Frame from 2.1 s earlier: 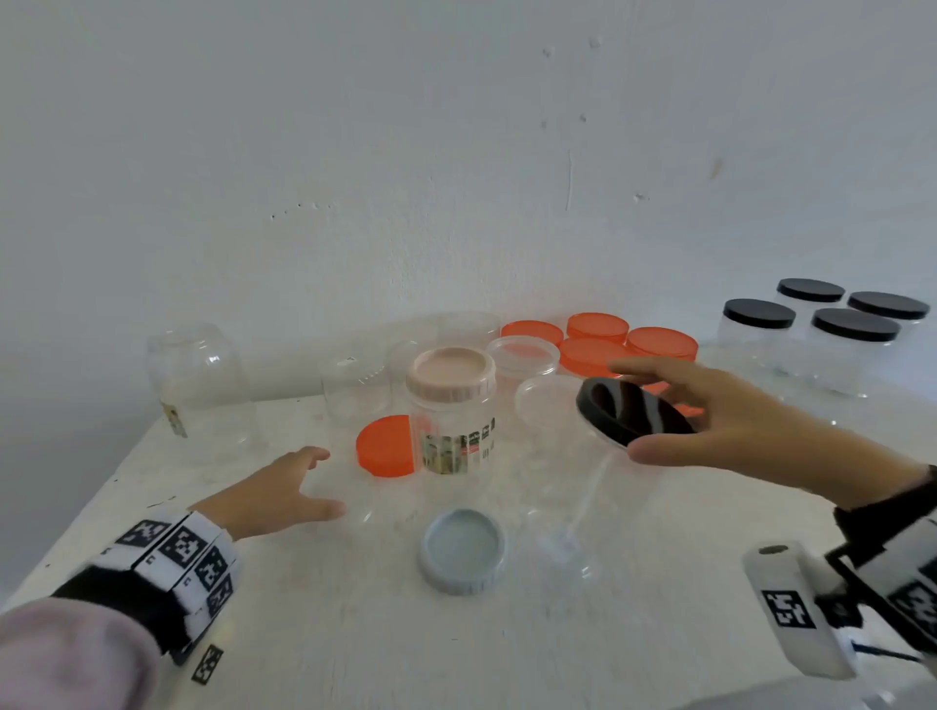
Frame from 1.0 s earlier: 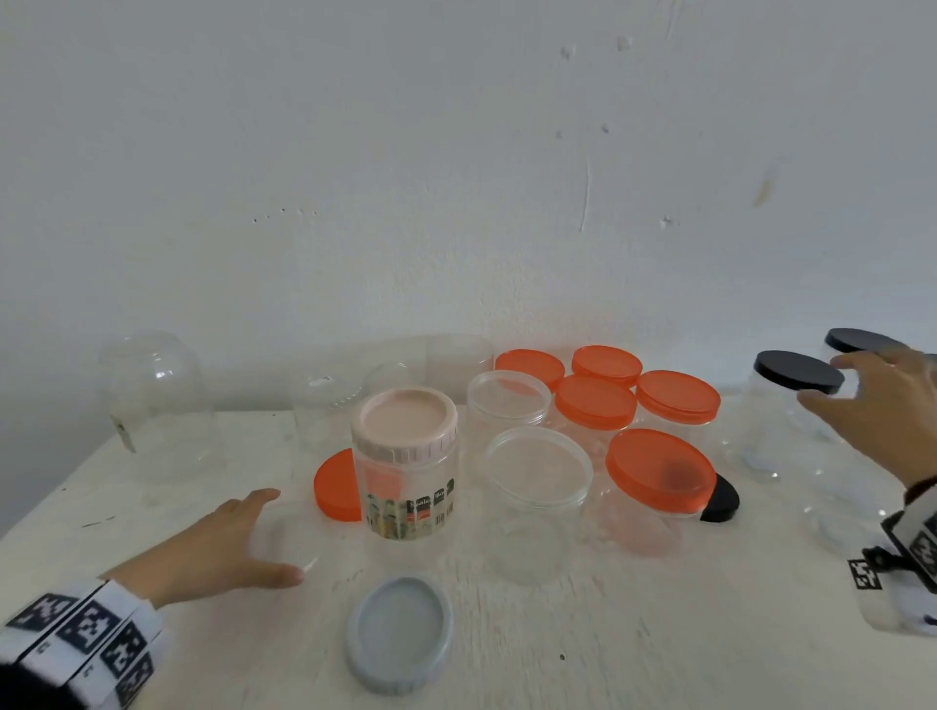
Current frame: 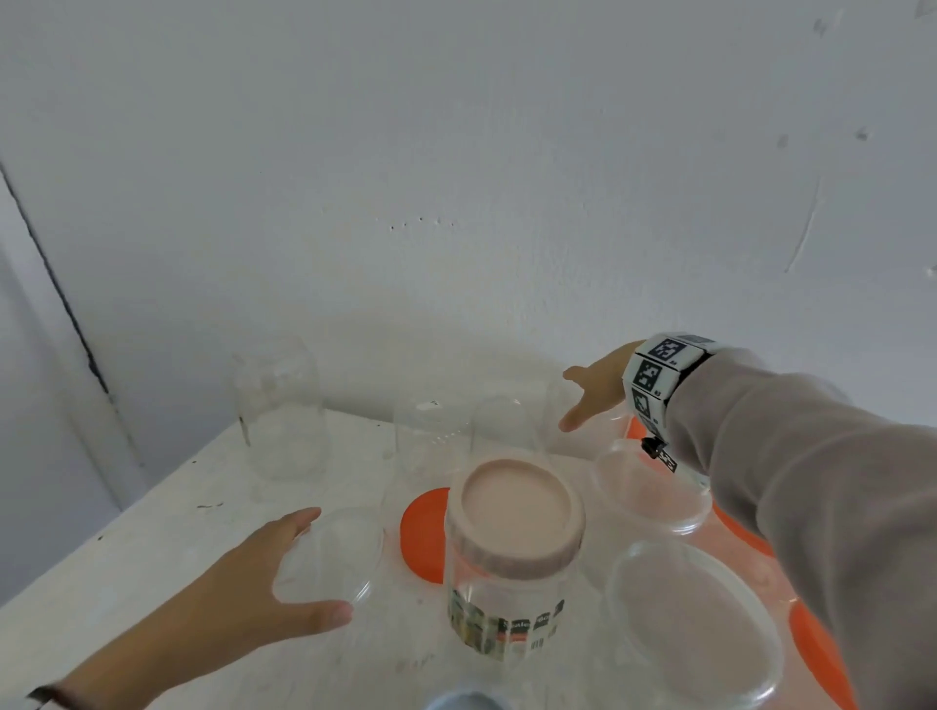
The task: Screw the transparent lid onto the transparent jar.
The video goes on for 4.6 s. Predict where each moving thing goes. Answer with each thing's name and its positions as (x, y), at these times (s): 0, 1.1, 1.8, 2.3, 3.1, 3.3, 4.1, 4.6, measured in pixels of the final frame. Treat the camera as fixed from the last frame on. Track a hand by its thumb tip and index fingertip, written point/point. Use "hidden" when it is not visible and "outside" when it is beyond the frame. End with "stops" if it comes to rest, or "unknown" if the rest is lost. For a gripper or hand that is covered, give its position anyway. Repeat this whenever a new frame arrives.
transparent lid: (331, 561) (286, 528) (73, 549) (85, 565) (245, 617) (291, 622) (260, 653) (273, 645)
wide transparent jar: (583, 414) (541, 317) (232, 629) (263, 618) (294, 692) (302, 692) outside outside
left hand: (349, 622)/(325, 502) (310, 565)/(288, 471) (14, 535)/(136, 501) outside/(162, 526) outside/(255, 512) outside/(284, 515) outside/(305, 587) outside/(307, 575)
right hand: (558, 423)/(570, 364) (563, 355)/(596, 244) (272, 635)/(340, 615) (253, 687)/(346, 631) outside/(367, 574) outside/(363, 579) outside/(237, 551) outside/(259, 558)

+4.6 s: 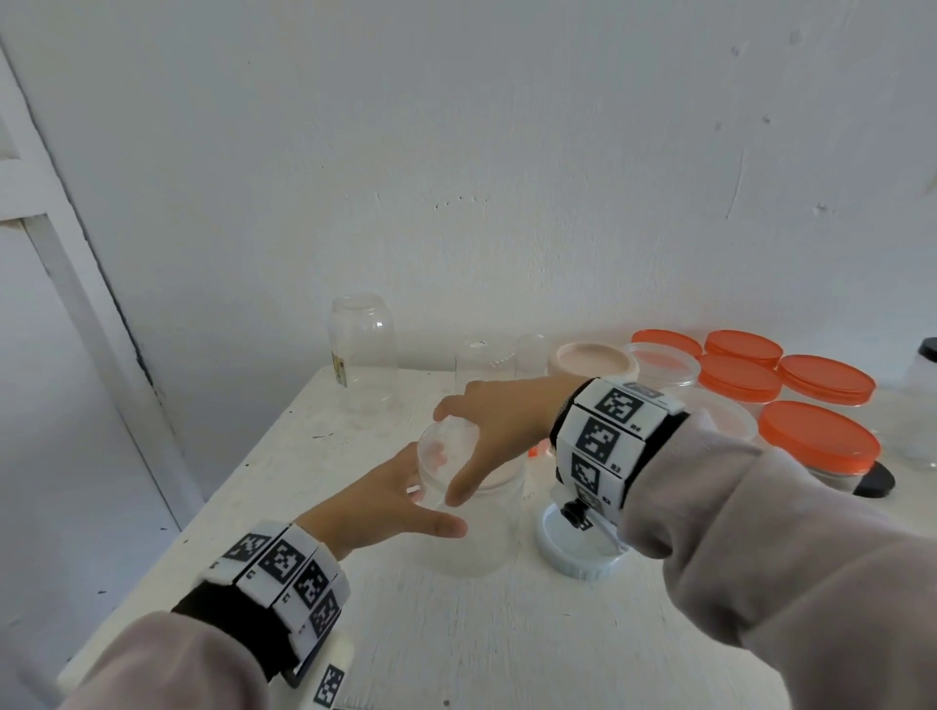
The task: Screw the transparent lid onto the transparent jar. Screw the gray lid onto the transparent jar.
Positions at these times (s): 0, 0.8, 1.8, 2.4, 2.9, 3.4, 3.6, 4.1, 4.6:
transparent lid: (468, 452) (471, 453) (471, 452) (468, 457) (466, 458) (470, 454) (472, 455) (367, 410) (330, 398)
wide transparent jar: (471, 514) (472, 515) (472, 515) (470, 516) (471, 517) (478, 511) (479, 509) (372, 455) (333, 444)
left hand: (476, 521)/(458, 432) (473, 522)/(462, 433) (473, 524)/(466, 435) (475, 525)/(463, 431) (475, 524)/(458, 431) (476, 523)/(454, 429) (474, 530)/(454, 434) (368, 470)/(349, 398) (276, 401)/(302, 355)
right hand: (440, 500)/(430, 419) (449, 510)/(422, 420) (444, 500)/(438, 413) (450, 504)/(426, 418) (438, 503)/(433, 417) (464, 504)/(465, 391) (520, 531)/(507, 420) (590, 591)/(524, 507) (583, 580)/(517, 511)

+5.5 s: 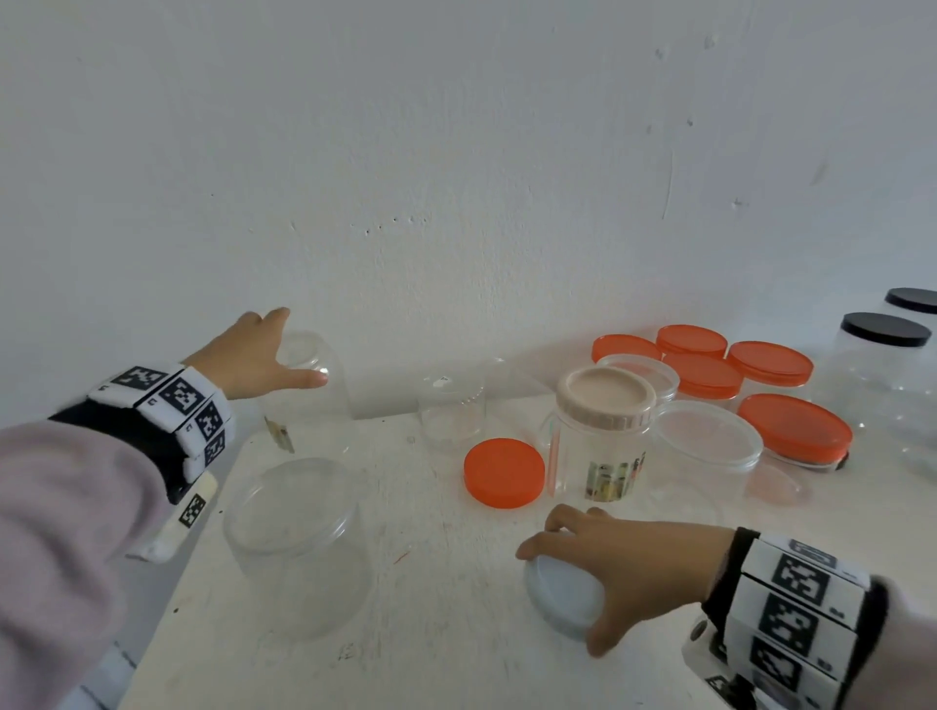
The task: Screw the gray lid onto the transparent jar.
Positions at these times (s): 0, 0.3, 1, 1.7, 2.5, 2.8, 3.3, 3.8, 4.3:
gray lid: (567, 590) (572, 572) (635, 485) (571, 412) (532, 427) (533, 450) (532, 478) (535, 481) (536, 485)
tall transparent jar with small label: (307, 398) (329, 349) (449, 451) (473, 504) (488, 528) (505, 557) (522, 565) stops
left hand: (328, 375)/(280, 307) (336, 323)/(271, 295) (452, 521)/(380, 474) (513, 618)/(439, 528) (530, 638)/(437, 497) (553, 609)/(474, 489) (568, 598)/(487, 482) stops
right hand: (581, 643)/(509, 545) (585, 630)/(516, 522) (622, 534)/(580, 420) (547, 455)/(531, 352) (513, 475)/(480, 362) (524, 506)/(451, 402) (553, 527)/(451, 455) (519, 547)/(454, 447) (549, 537)/(451, 473)

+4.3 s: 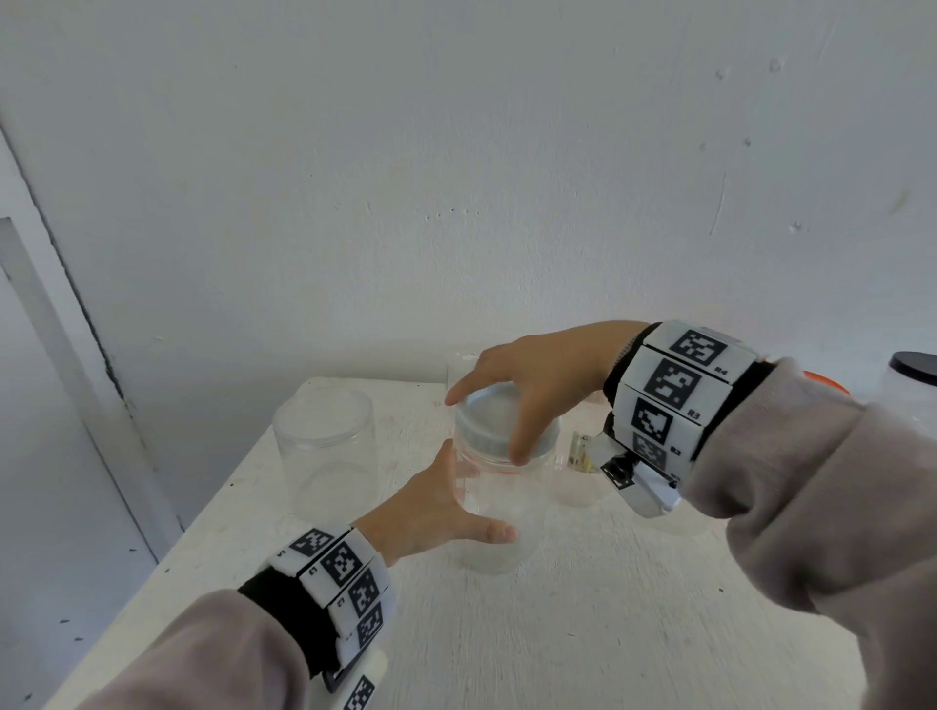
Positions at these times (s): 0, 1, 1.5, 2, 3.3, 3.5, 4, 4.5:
left hand: (521, 529)/(483, 430) (528, 531)/(484, 434) (522, 528)/(478, 429) (522, 507)/(491, 406) (523, 509)/(491, 408) (524, 505)/(490, 409) (526, 511)/(489, 408) (523, 514)/(485, 409)
right hand: (506, 461)/(442, 403) (467, 452)/(467, 391) (481, 465)/(459, 385) (468, 469)/(459, 402) (461, 458)/(462, 401) (489, 475)/(441, 412) (478, 472)/(451, 400) (492, 404)/(484, 365)

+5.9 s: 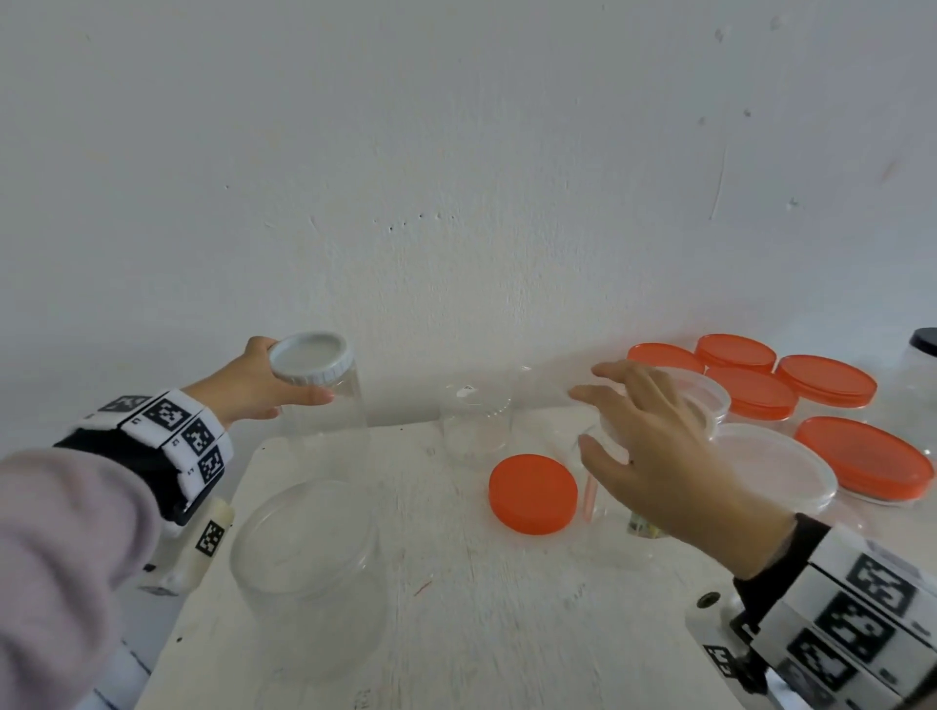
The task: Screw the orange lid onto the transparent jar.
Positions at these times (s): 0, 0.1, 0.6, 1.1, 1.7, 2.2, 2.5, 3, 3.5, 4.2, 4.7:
orange lid: (531, 493) (531, 493) (521, 495) (520, 483) (512, 509) (537, 551) (609, 592) (678, 584) (688, 574) (607, 587) (590, 600)
short transparent jar: (476, 419) (476, 419) (476, 419) (502, 405) (480, 393) (485, 425) (520, 471) (575, 607) (624, 661) (628, 703) (625, 709)
left hand: (331, 395)/(296, 356) (334, 397)/(295, 357) (407, 338)/(371, 277) (515, 394)/(477, 370) (493, 417)/(450, 366) (503, 420)/(455, 350) (518, 467)/(448, 405) (562, 618)/(485, 541) outside/(529, 574) outside/(543, 555) outside/(543, 550)
right hand: (580, 446)/(569, 403) (551, 451)/(542, 407) (488, 492)/(513, 457) (498, 514)/(521, 454) (495, 557)/(509, 453) (541, 634)/(502, 483) (615, 675)/(560, 498) (672, 658)/(619, 484) (690, 652)/(613, 470) (620, 673)/(515, 522) (614, 692)/(500, 561)

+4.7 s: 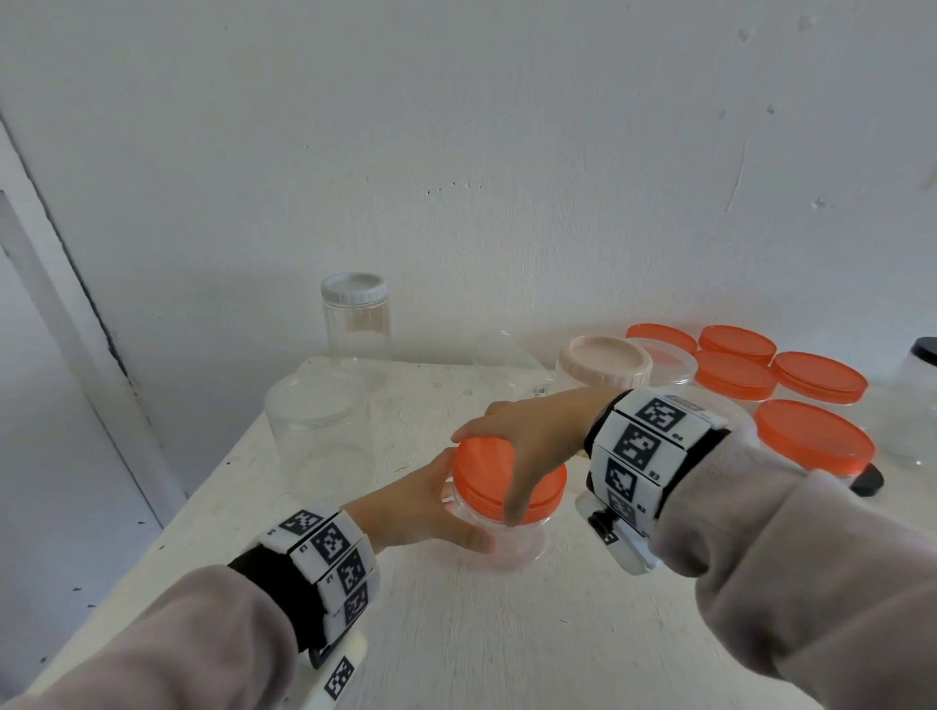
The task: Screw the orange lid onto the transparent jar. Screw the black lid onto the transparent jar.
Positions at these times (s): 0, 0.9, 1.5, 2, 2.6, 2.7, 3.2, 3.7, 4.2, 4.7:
orange lid: (508, 474) (508, 481) (509, 480) (507, 484) (504, 485) (504, 484) (502, 481) (443, 445) (430, 417) (430, 417)
short transparent jar: (499, 527) (499, 533) (500, 533) (501, 535) (500, 538) (500, 537) (500, 533) (437, 491) (424, 459) (422, 459)
left hand: (498, 546)/(490, 446) (496, 547)/(483, 453) (497, 548)/(483, 453) (501, 550)/(485, 455) (501, 548)/(485, 453) (501, 548)/(485, 451) (497, 544)/(489, 427) (437, 503)/(419, 390) (433, 466)/(397, 369) (437, 462)/(396, 370)
right hand: (501, 524)/(449, 439) (465, 522)/(475, 442) (474, 525)/(476, 436) (481, 526)/(461, 437) (468, 518)/(472, 432) (468, 517)/(472, 429) (471, 496)/(492, 415) (460, 365)/(479, 352) (494, 372)/(533, 353) (504, 397)/(544, 377)

